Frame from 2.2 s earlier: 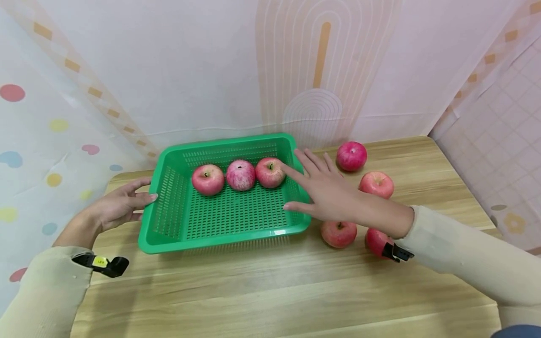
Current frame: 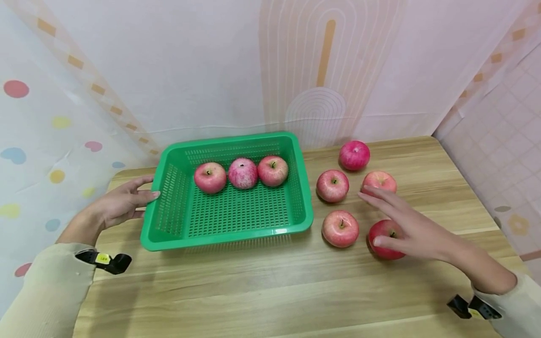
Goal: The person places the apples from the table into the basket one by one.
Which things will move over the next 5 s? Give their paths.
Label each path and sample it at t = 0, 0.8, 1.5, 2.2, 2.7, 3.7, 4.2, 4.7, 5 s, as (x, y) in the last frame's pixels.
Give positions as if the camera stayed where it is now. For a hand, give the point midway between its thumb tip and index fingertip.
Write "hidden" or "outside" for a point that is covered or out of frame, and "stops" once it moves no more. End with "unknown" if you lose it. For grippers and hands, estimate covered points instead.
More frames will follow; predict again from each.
red apple: (387, 240) (387, 240) (387, 240) (387, 240) (387, 239) (387, 238) (389, 232) (388, 225) (386, 217)
right hand: (351, 217) (367, 229) (369, 232) (363, 236) (360, 237) (361, 235) (364, 230) (362, 224) (360, 216)

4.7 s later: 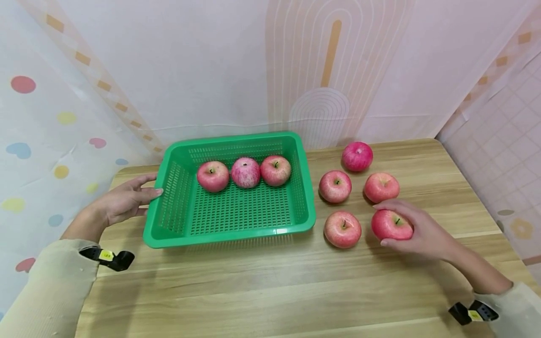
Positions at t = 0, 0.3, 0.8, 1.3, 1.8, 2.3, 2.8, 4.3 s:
red apple: (392, 226) (390, 219) (389, 213) (386, 202) (375, 193) (362, 187) (350, 179) (315, 153)
right hand: (364, 225) (362, 217) (359, 212) (357, 203) (346, 196) (335, 191) (322, 181) (289, 158)

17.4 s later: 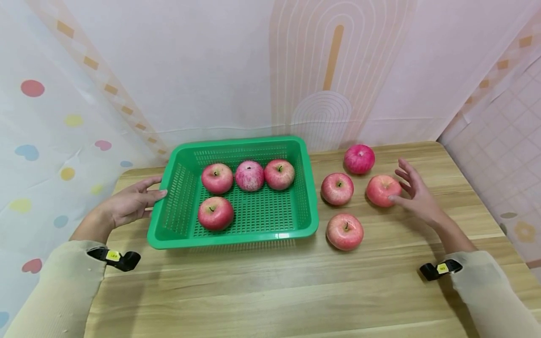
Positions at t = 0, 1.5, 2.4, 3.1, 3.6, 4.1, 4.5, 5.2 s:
light red apple: (383, 192) (384, 190) (386, 190) (389, 185) (389, 182) (386, 176) (380, 171) (370, 165)
right hand: (379, 177) (361, 183) (362, 185) (365, 180) (366, 177) (362, 172) (355, 167) (345, 163)

